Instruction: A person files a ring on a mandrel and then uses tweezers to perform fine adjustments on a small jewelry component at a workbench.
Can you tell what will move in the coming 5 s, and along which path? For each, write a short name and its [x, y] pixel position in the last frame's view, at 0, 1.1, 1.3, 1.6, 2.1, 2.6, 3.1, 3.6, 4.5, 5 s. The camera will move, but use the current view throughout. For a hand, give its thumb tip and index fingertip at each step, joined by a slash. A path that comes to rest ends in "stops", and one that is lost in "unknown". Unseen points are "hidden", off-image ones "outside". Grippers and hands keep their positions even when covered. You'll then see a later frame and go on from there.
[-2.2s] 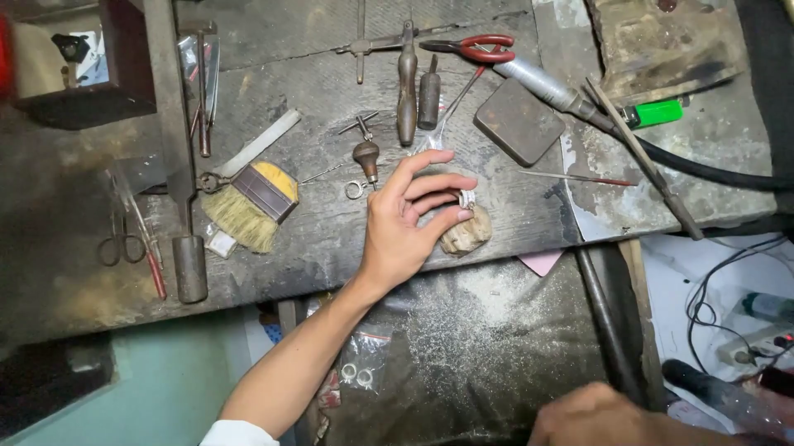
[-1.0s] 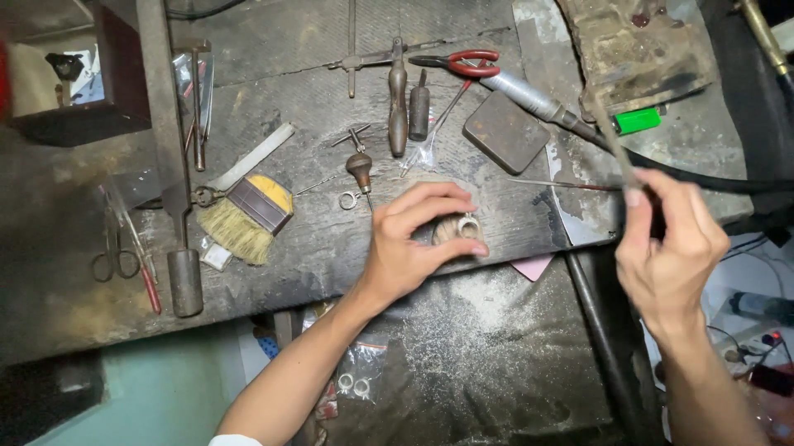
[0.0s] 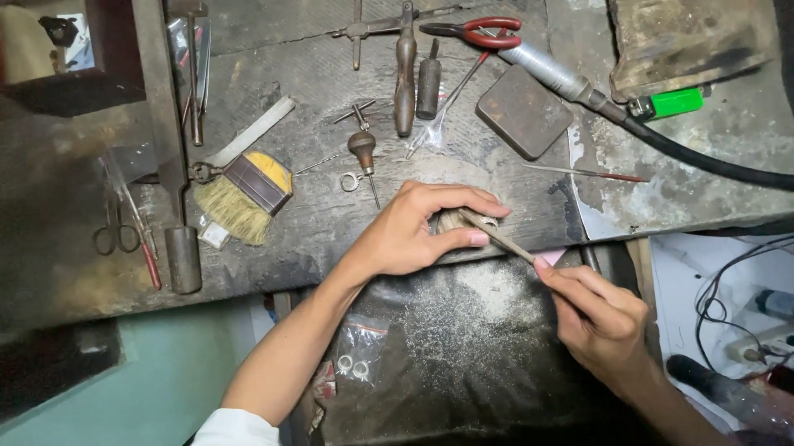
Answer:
long metal hand file: [521, 251] [479, 216] [508, 244] [498, 235] [509, 242] [484, 217] [490, 224] [509, 243] [481, 215] [515, 252]
right hand: [549, 280]/[541, 266] [519, 244]/[500, 250] [532, 259]/[514, 264] [528, 258]/[510, 262] [533, 262]/[515, 266] [525, 246]/[505, 250] [523, 253]/[505, 257] [533, 260]/[513, 262] [525, 250]/[502, 246] [538, 270]/[515, 266]

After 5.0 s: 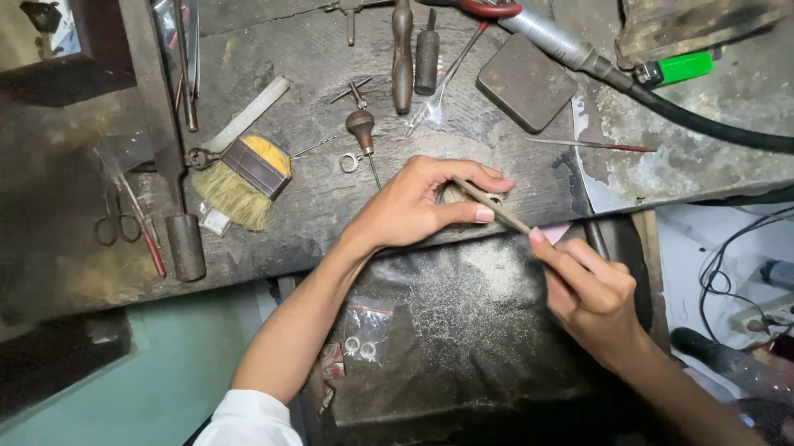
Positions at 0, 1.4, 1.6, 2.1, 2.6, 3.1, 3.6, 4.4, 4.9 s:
long metal hand file: [520, 225] [498, 204] [495, 193] [501, 199] [509, 215] [490, 187] [517, 217] [505, 201] [496, 197]
right hand: [543, 244]/[520, 241] [530, 234]/[508, 232] [527, 223]/[509, 224] [533, 229]/[516, 234] [533, 233]/[518, 240] [527, 223]/[509, 225] [536, 236]/[519, 241] [533, 226]/[516, 229] [532, 229]/[516, 234]

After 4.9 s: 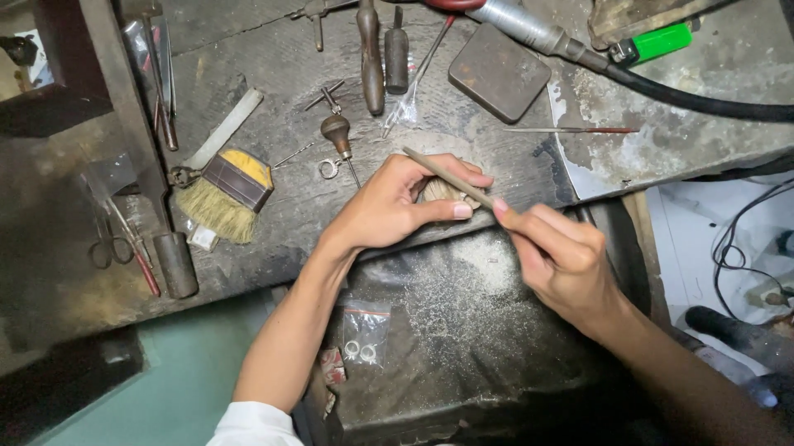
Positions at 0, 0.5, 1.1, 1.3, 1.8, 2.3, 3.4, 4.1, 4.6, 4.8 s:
long metal hand file: [474, 192] [496, 211] [484, 205] [470, 185] [482, 204] [468, 182] [485, 225] [486, 230] [481, 218] [476, 206]
left hand: [470, 213]/[484, 186] [469, 211]/[483, 186] [469, 213]/[483, 186] [471, 215]/[483, 189] [468, 213]/[481, 187] [468, 212]/[482, 188] [473, 207]/[448, 197] stops
right hand: [513, 221]/[496, 227] [521, 224]/[504, 232] [520, 226]/[502, 233] [510, 216]/[495, 226] [515, 223]/[496, 230] [507, 210]/[495, 220] [503, 276]/[507, 247] [506, 271]/[501, 246] [503, 257]/[498, 234] [502, 253]/[497, 229]

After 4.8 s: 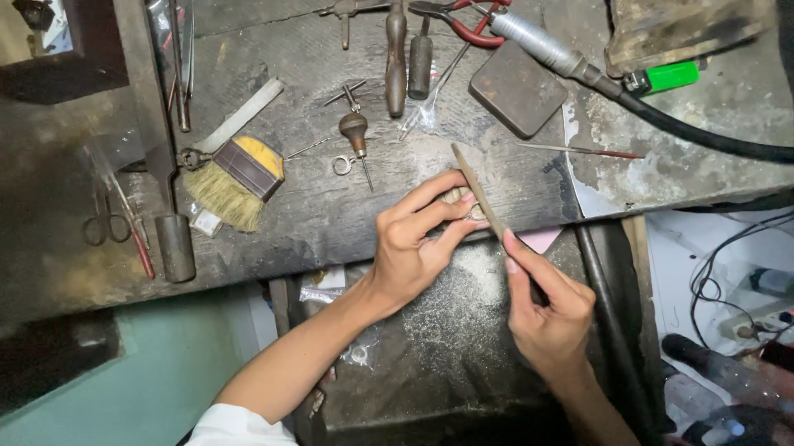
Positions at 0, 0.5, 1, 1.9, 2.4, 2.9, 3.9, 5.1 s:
long metal hand file: [490, 214] [497, 235] [491, 206] [503, 240] [493, 212] [495, 220] [491, 198] [491, 214]
right hand: [512, 262]/[509, 239] [515, 272]/[513, 249] [518, 257]/[514, 231] [522, 276]/[520, 253] [524, 257]/[511, 235] [524, 263]/[512, 243] [519, 252]/[512, 233] [513, 252]/[504, 234]

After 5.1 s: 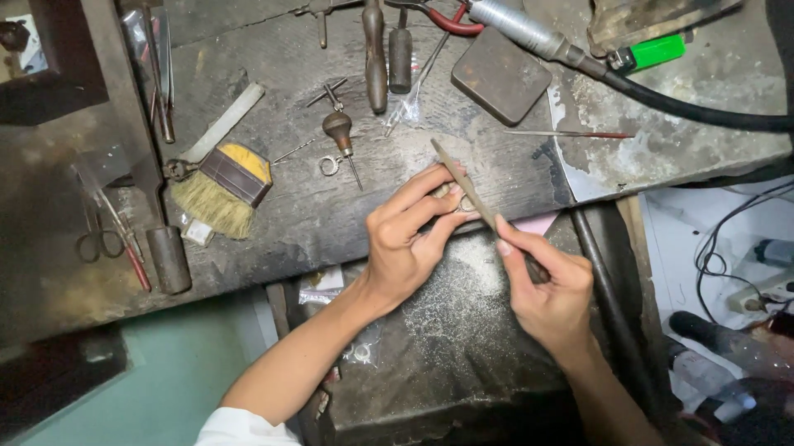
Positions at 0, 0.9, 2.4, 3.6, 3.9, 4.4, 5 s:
long metal hand file: [479, 204] [480, 206] [471, 190] [476, 195] [478, 194] [480, 210] [487, 179]
right hand: [504, 242]/[492, 224] [506, 241]/[494, 224] [502, 236]/[490, 217] [507, 243]/[494, 223] [510, 255]/[495, 236] [504, 243]/[491, 223] [505, 219]/[497, 188]

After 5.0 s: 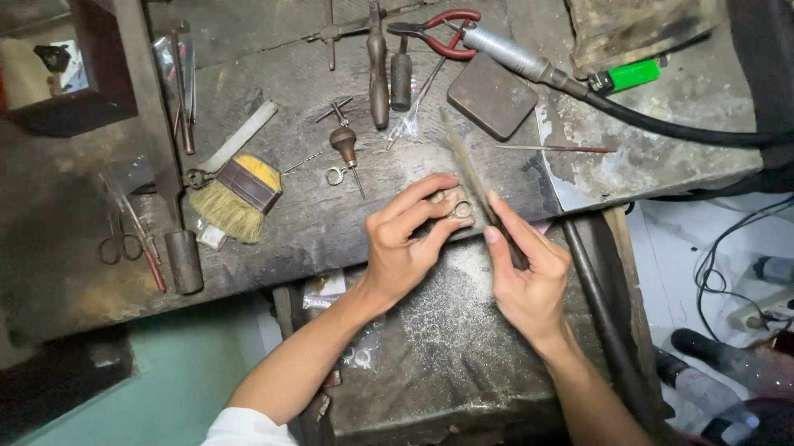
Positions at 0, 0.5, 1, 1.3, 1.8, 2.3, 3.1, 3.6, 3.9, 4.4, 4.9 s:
wide silver ring: [462, 209] [476, 231] [490, 238] [492, 239] [487, 239] [488, 243] [493, 246] [492, 245] [486, 233] [484, 231] [485, 238]
long metal hand file: [476, 188] [487, 166] [528, 155] [516, 166] [504, 168] [511, 163] [518, 162] [522, 160] [535, 161] [523, 169] [527, 169]
left hand: [467, 214]/[458, 206] [473, 237]/[475, 213] [482, 253]/[482, 206] [489, 264]/[492, 219] [488, 256]/[487, 219] [486, 250]/[471, 187] [483, 252]/[468, 185] [487, 254]/[477, 194] [479, 248]/[481, 206] [476, 244]/[493, 213] [479, 252]/[488, 214]
right hand: [494, 225]/[485, 196] [490, 241]/[486, 230] [493, 250]/[499, 246] [491, 248]/[498, 249] [488, 250]/[489, 250] [502, 263]/[497, 253] [488, 261]/[492, 251] [490, 258]/[498, 251] [519, 248]/[520, 233] [530, 227]/[537, 212] [533, 223]/[540, 208]

